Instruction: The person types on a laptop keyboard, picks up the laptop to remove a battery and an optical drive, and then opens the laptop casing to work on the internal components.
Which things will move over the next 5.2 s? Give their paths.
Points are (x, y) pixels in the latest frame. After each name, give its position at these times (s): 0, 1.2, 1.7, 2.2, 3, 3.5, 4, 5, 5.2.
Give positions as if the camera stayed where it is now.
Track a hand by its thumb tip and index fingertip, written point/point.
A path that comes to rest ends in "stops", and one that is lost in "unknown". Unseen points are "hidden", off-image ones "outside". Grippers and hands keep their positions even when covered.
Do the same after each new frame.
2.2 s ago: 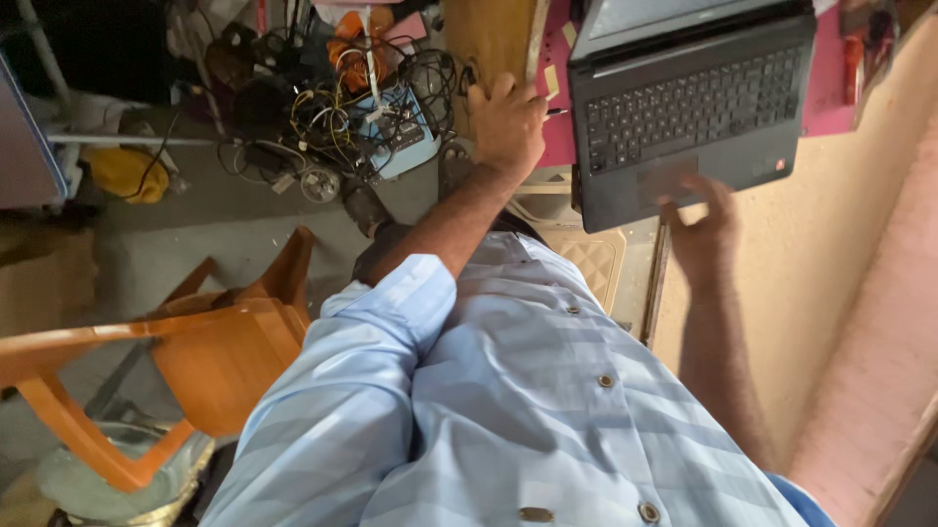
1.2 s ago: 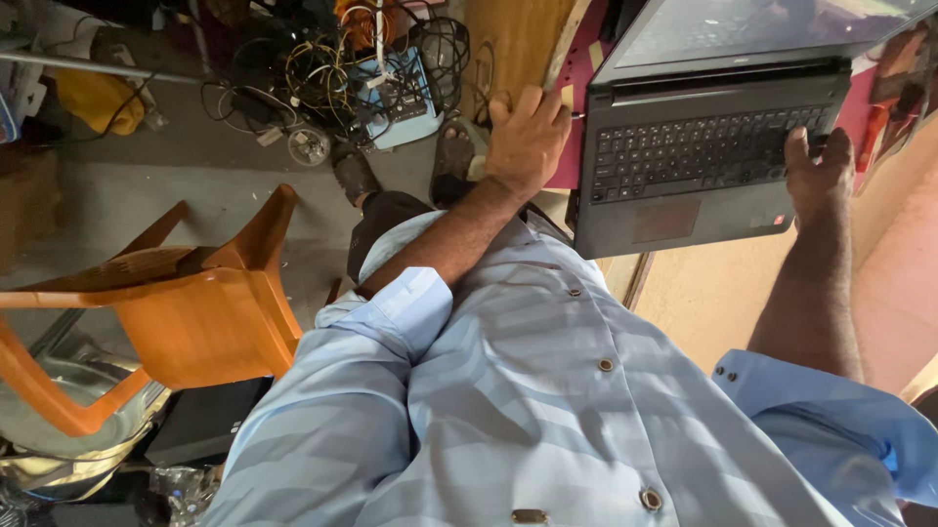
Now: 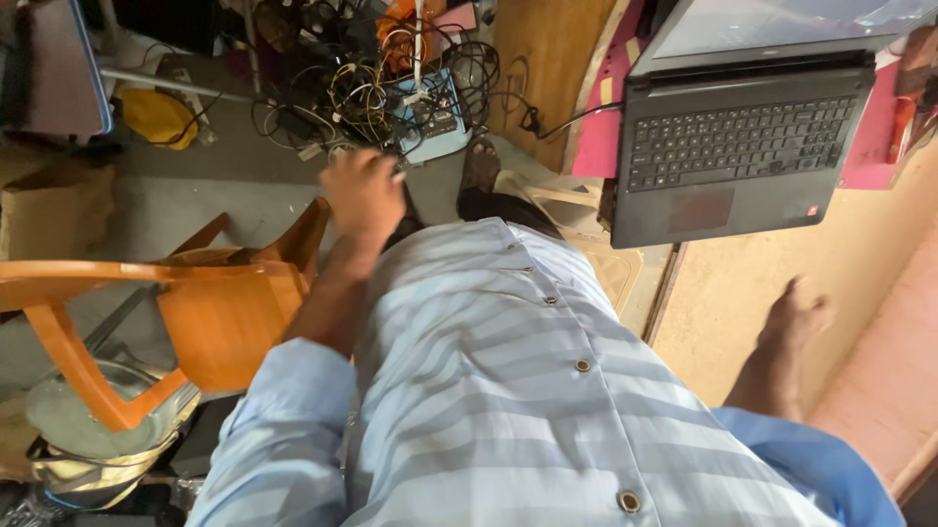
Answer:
left hand: (399, 176)/(393, 160) (323, 288)/(303, 277) (297, 272)/(282, 262) (287, 269)/(273, 259) (326, 255)/(305, 250) (331, 244)/(304, 236) (328, 225)/(304, 213) (353, 249)/(336, 241) (346, 274)/(332, 269)
right hand: (807, 250)/(853, 274) (527, 347)/(545, 337) (493, 298)/(502, 290) (503, 329)/(507, 314) (545, 277)/(555, 272) (541, 267)/(542, 265) (548, 268)/(552, 265) (556, 262)/(566, 255) (551, 254)/(561, 243)

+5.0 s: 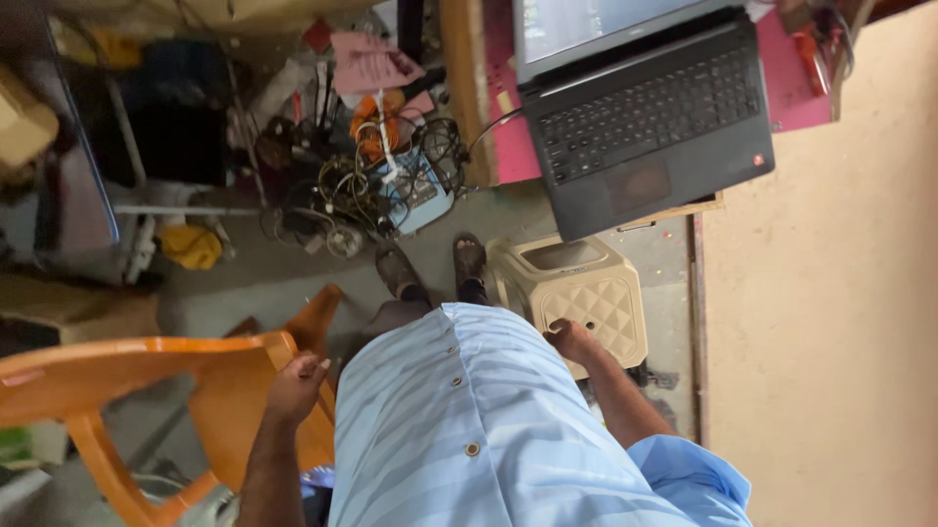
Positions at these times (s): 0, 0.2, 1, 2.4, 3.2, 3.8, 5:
black laptop charger cable: (481, 136) (481, 136) (481, 136) (541, 125) (601, 145) stops
left hand: (337, 351)/(325, 346) (335, 375)/(326, 372) (331, 391)/(327, 379) (327, 384)/(323, 387) (352, 394)/(353, 389) (394, 381)/(379, 368) (573, 292)/(575, 233)
right hand: (531, 327)/(542, 318) (525, 320)/(536, 306) (554, 165)/(549, 165) (572, 99)/(575, 95) (592, 352)/(583, 346) (574, 488)/(578, 476) (686, 507)/(681, 498)

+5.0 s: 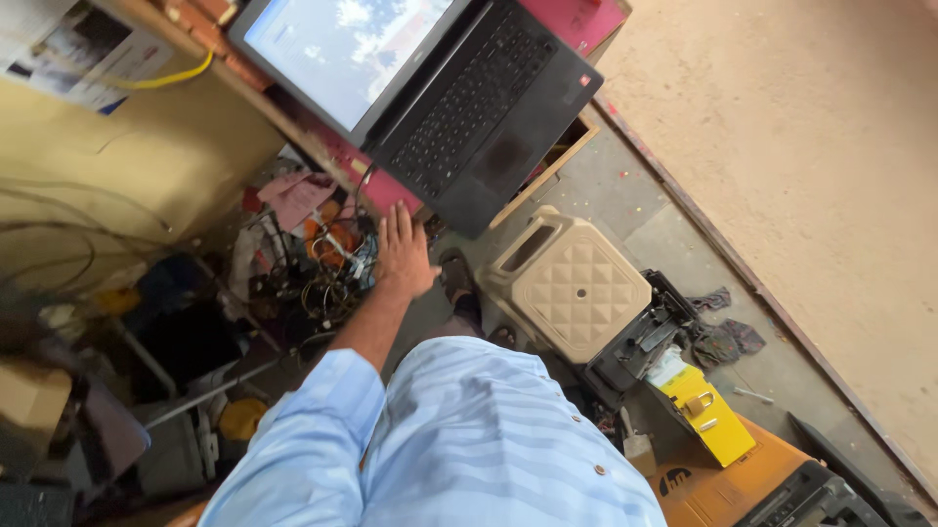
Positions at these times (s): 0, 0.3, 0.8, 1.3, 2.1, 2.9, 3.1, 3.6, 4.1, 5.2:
black laptop charger cable: (359, 186) (359, 186) (359, 186) (359, 186) (359, 186) (359, 186) (359, 186) (359, 186) (359, 186) (382, 149)
left hand: (438, 267)/(414, 215) (453, 276)/(429, 229) (476, 250)/(473, 194) (481, 214)/(463, 169) (454, 243)/(438, 214) (452, 219)/(448, 203) (441, 222)/(444, 211) (442, 221)/(444, 206) (429, 199)/(432, 186) (389, 155)/(382, 138)
right hand: (579, 425)/(586, 421) (614, 333)/(620, 333) (699, 227)/(710, 215) (746, 174)/(757, 182) (614, 175)/(621, 155) (617, 176)/(638, 169) (633, 178)/(652, 170) (557, 188)/(551, 150) (535, 195)/(532, 159) (532, 207)/(526, 171)

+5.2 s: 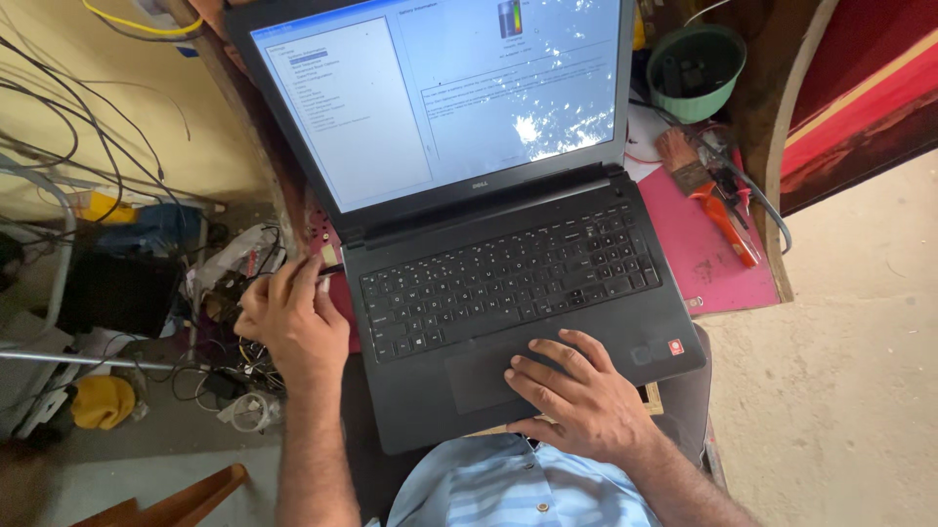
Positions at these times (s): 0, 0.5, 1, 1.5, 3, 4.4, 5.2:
black laptop charger cable: (322, 271) (307, 267) (298, 267) (294, 268) (277, 381) hidden hidden
left hand: (327, 282)/(321, 259) (333, 278)/(332, 265) (325, 274)/(331, 270) (320, 274)/(325, 273) (268, 383)/(261, 382) (353, 311)/(335, 269) (353, 304)/(350, 281)
right hand: (511, 429)/(513, 375) (510, 427)/(513, 374) (509, 427)/(513, 372) (509, 427)/(514, 373) (510, 383)/(520, 335) (510, 434)/(517, 405) (508, 441)/(509, 407)

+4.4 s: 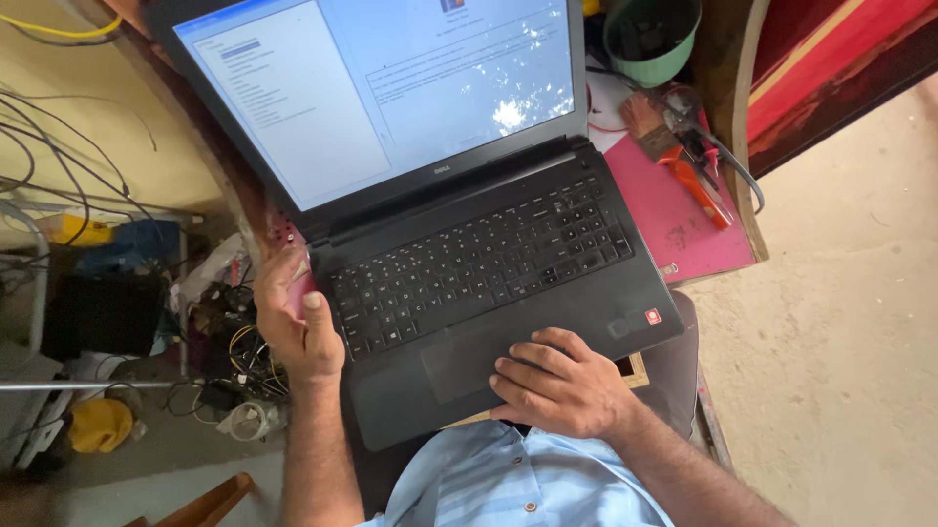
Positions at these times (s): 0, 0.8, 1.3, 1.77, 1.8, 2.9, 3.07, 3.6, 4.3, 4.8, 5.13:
left hand: (313, 296)/(293, 254) (313, 290)/(311, 267) (312, 285)/(313, 266) (311, 281)/(312, 265) (310, 281)/(312, 266) (318, 266)/(329, 250) (315, 261)/(324, 251) (315, 261)/(324, 256) (326, 248)/(327, 248) (337, 247)/(325, 249) (340, 248)/(326, 255)
right hand: (492, 411)/(497, 381) (491, 419)/(488, 384) (489, 420)/(485, 379) (509, 404)/(511, 352) (515, 395)/(519, 342) (686, 257)/(670, 231) (679, 275)/(672, 254) (691, 271)/(674, 254) (693, 268)/(681, 252) (692, 262)/(679, 247) (698, 263)/(677, 244)

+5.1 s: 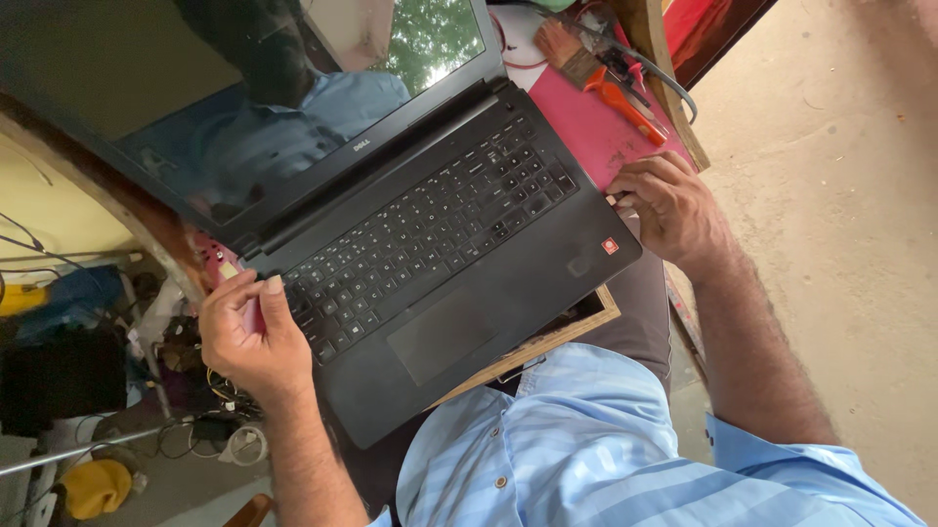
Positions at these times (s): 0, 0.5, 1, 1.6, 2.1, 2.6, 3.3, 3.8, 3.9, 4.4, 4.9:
small USB flash drive: (617, 199) (643, 188) (643, 143) (635, 150) (628, 156) stops
left hand: (272, 275)/(262, 285) (269, 274)/(260, 283) (265, 284)/(257, 283) (168, 360)/(223, 299) (182, 364)/(239, 302) (200, 338)/(250, 292) (267, 150)/(202, 112) (361, 270)/(305, 242) (361, 271)/(303, 245) (368, 269)/(302, 241) (359, 269)/(306, 242)
right hand: (639, 199)/(614, 185) (650, 171)/(639, 170) (657, 152)/(654, 146) (605, 197)/(597, 177) (509, 254)/(509, 181) (533, 338)/(527, 248) (584, 324)/(593, 328) (525, 228)/(528, 168) (489, 229)/(478, 162) (413, 202)/(393, 191) (450, 291)/(418, 242)

